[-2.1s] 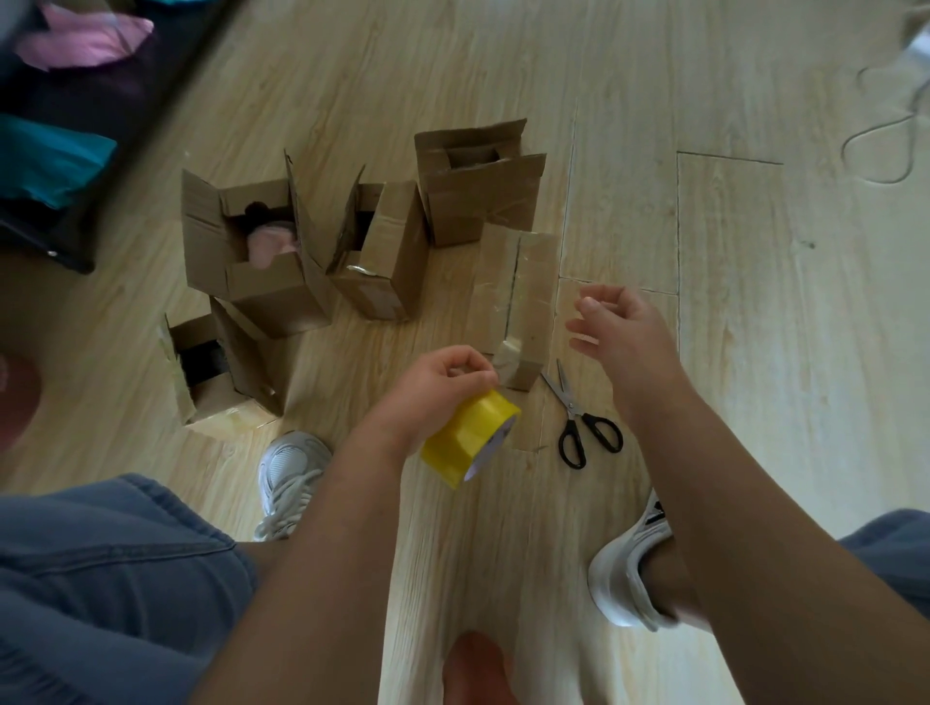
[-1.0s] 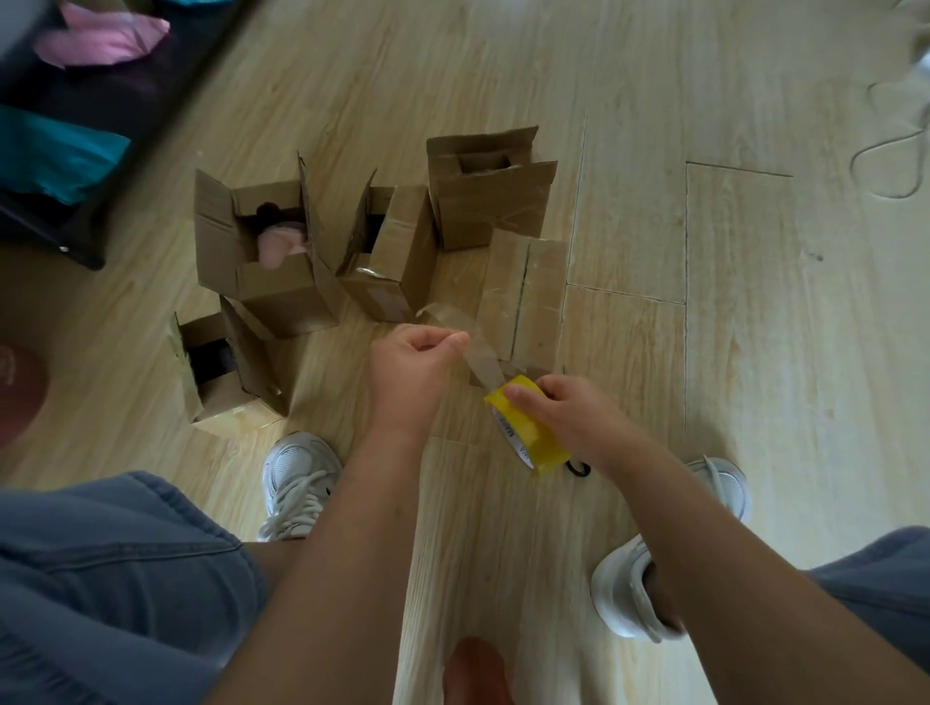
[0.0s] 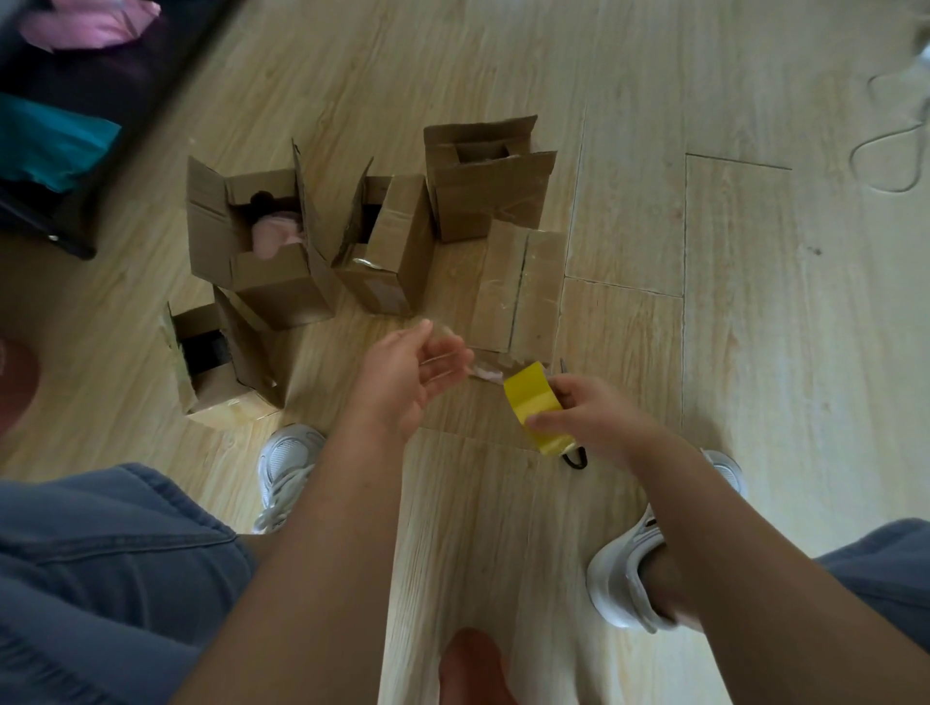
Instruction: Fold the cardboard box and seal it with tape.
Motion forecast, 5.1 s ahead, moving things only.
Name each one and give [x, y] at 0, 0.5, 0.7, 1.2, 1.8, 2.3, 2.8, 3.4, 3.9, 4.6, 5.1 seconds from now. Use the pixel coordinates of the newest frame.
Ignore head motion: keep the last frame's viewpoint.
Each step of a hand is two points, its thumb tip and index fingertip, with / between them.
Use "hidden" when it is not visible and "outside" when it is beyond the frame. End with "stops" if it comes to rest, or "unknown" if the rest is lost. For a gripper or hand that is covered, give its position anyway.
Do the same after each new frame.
yellow tape roll: [539, 408] [542, 401] [546, 393] [539, 417] [535, 413] [537, 403] [520, 396] [515, 409] [514, 411] [508, 421] [510, 395]
strip of clear tape: [465, 362] [465, 354] [478, 350] [469, 352] [466, 346] [464, 358] [480, 349] [464, 341] [472, 365] [482, 360] [458, 338]
left hand: [432, 327]/[437, 334] [478, 384]/[463, 337] [493, 367]/[493, 374] [451, 347]/[457, 346] [434, 325]/[445, 332] [466, 335]/[455, 346] [518, 385]/[492, 357] [482, 351]/[475, 348] [492, 392]/[484, 371] [504, 394]/[496, 373] [490, 361]/[465, 351]
right hand: [523, 424]/[523, 409] [529, 414]/[526, 392] [531, 404]/[527, 382] [522, 389]/[539, 416] [528, 444]/[520, 409] [537, 439]/[522, 394] [542, 441]/[507, 381] [530, 455]/[506, 391] [533, 445]/[515, 408] [516, 440]/[517, 394] [523, 423]/[525, 385]

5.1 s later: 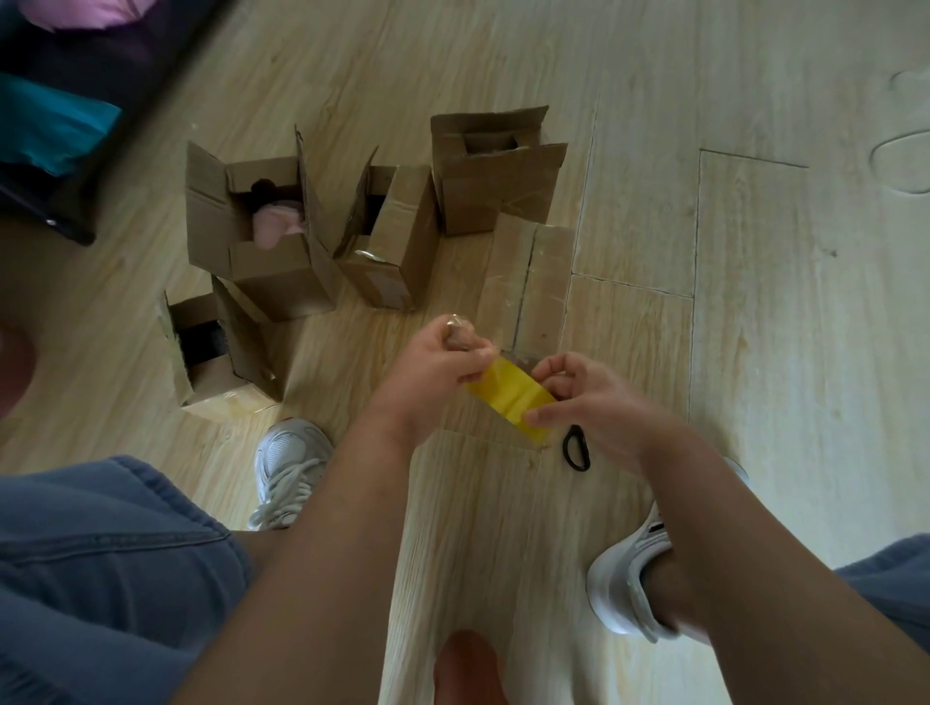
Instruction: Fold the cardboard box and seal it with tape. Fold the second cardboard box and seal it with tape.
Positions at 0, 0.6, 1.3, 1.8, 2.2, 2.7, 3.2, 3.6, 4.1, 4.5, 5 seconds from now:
yellow tape roll: [513, 397] [536, 381] [529, 384] [525, 382] [535, 372] [553, 383] [510, 454] [518, 448] stops
strip of clear tape: [461, 336] [450, 322] [454, 329] [449, 331] [451, 333] [417, 317] [456, 367] [449, 350] [458, 326] [453, 324] [418, 241]
left hand: [492, 361]/[468, 349] [482, 322]/[440, 311] [479, 352]/[461, 334] [448, 338]/[438, 317] [442, 331]/[440, 317] [398, 317]/[389, 306] [454, 367]/[442, 349] [443, 366]/[419, 345] [476, 350]/[460, 330] [429, 317]/[430, 320] [393, 219]/[410, 226]
right hand: [525, 425]/[528, 386] [557, 430]/[537, 389] [558, 426]/[538, 400] [554, 429]/[529, 386] [546, 411]/[544, 357] [563, 416]/[563, 378] [531, 448]/[546, 437] [500, 348]/[504, 333] [482, 342]/[481, 342] [476, 325]/[467, 316] [435, 238]/[430, 237]

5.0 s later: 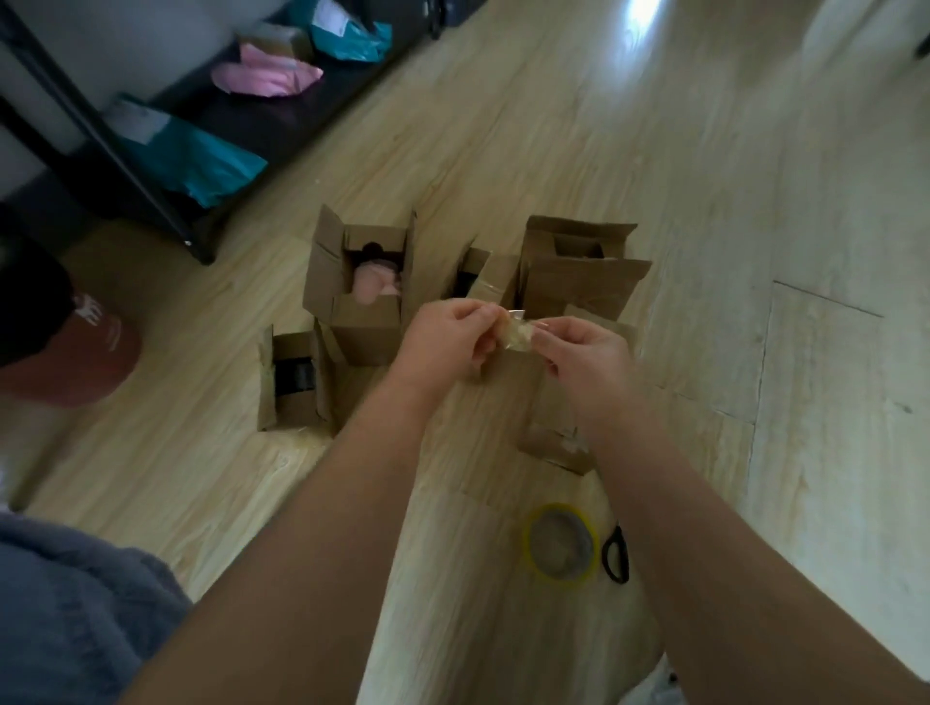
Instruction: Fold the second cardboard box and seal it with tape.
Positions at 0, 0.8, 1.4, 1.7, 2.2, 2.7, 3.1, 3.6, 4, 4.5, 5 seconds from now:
yellow tape roll: [561, 544] [561, 544] [561, 544] [561, 544] [561, 544] [561, 544] [561, 544] [553, 533] [551, 524] [552, 450] [576, 423]
strip of clear tape: [513, 331] [53, 187] outside hidden hidden hidden hidden hidden hidden hidden hidden
left hand: [497, 309]/[510, 318] [40, 199]/[31, 194] outside outside outside [324, 219]/[339, 216] [485, 423]/[498, 419] [507, 538]/[510, 521] [511, 526]/[520, 509] [530, 439]/[548, 436] [559, 456]/[571, 435]
right hand: [528, 331]/[524, 328] [76, 172]/[61, 168] outside outside outside [403, 252]/[382, 244] [579, 428]/[567, 414] [558, 568]/[552, 564] [565, 551]/[542, 528] [576, 497]/[563, 469] [601, 450]/[588, 439]

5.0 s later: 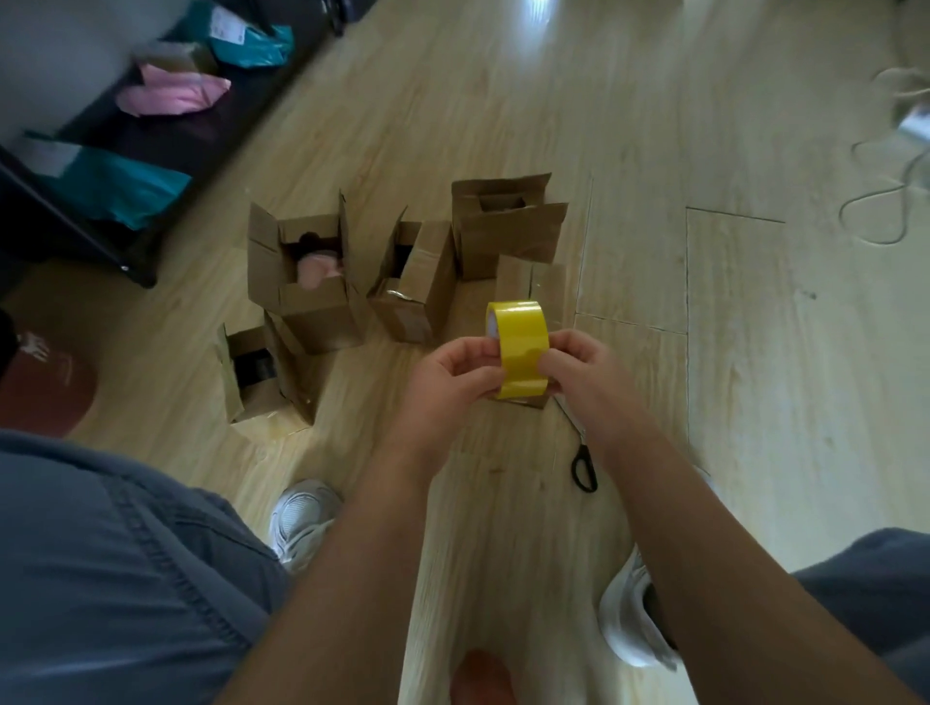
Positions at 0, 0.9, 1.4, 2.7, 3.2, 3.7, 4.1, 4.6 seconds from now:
yellow tape roll: [517, 349] [500, 354] [497, 351] [516, 360] stops
left hand: [502, 374]/[508, 353] [488, 354]/[483, 344] [486, 357]/[482, 339] [499, 343]/[500, 341] [489, 337]/[487, 341] stops
right hand: [537, 362]/[525, 356] [516, 385]/[501, 371] [510, 384]/[493, 373] [533, 361]/[532, 376] [531, 362]/[519, 376] [535, 367]/[511, 368] [536, 365]/[515, 370] [532, 357]/[522, 378]

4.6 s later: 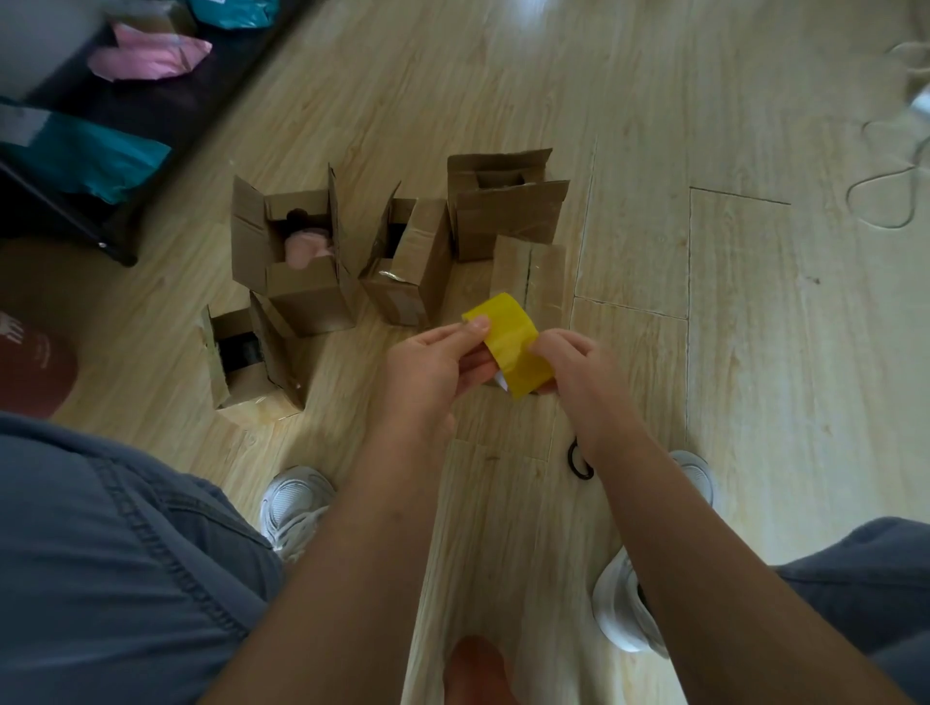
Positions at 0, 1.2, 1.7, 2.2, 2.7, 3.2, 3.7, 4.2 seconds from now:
yellow tape roll: [509, 345] [494, 340] [525, 371] [539, 373] [544, 373] [535, 378] [545, 379] [547, 374]
left hand: [488, 323]/[485, 328] [453, 314]/[458, 322] [499, 348]/[514, 334] [480, 373]/[510, 357] [488, 365]/[514, 354] [512, 368]/[518, 376] [521, 378]/[549, 365] [516, 363]/[531, 364]
right hand: [530, 344]/[519, 366] [532, 361]/[507, 344] [564, 350]/[544, 362] [565, 346]/[548, 344] [576, 343]/[560, 350] [559, 310]/[537, 341] [579, 315]/[570, 338] [571, 320]/[571, 340]

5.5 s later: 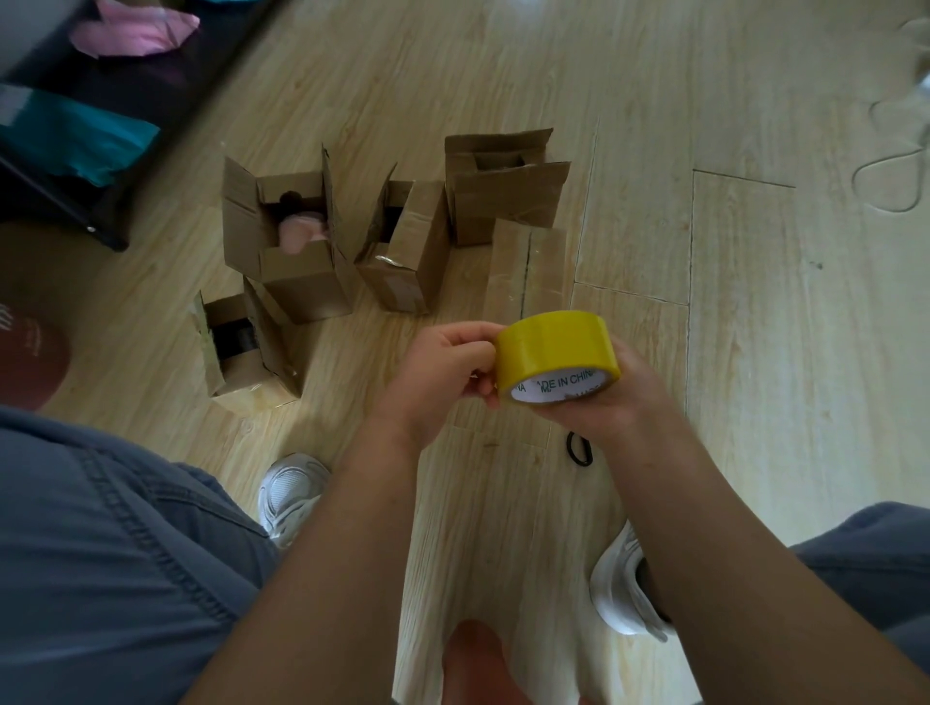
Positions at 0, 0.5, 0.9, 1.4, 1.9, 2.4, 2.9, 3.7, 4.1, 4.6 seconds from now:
yellow tape roll: [557, 358] [519, 343] [510, 347] [498, 336] [495, 351] [487, 348] [491, 349] [492, 353] [488, 349] [483, 355]
left hand: [495, 362]/[530, 350] [505, 329]/[509, 316] [512, 326]/[492, 298] [482, 300]/[474, 297] [468, 298]/[484, 321] [463, 298]/[487, 333] [483, 308]/[488, 338] [498, 296]/[476, 340] [493, 301]/[478, 344] [448, 298]/[467, 367]
right hand: [565, 333]/[533, 335] [545, 296]/[528, 313] [533, 347]/[514, 340] [512, 329]/[500, 337] [505, 359]/[492, 333] [503, 359]/[490, 357] [518, 347]/[499, 338] [536, 351]/[509, 349] [532, 348]/[512, 344] [511, 357]/[510, 322]

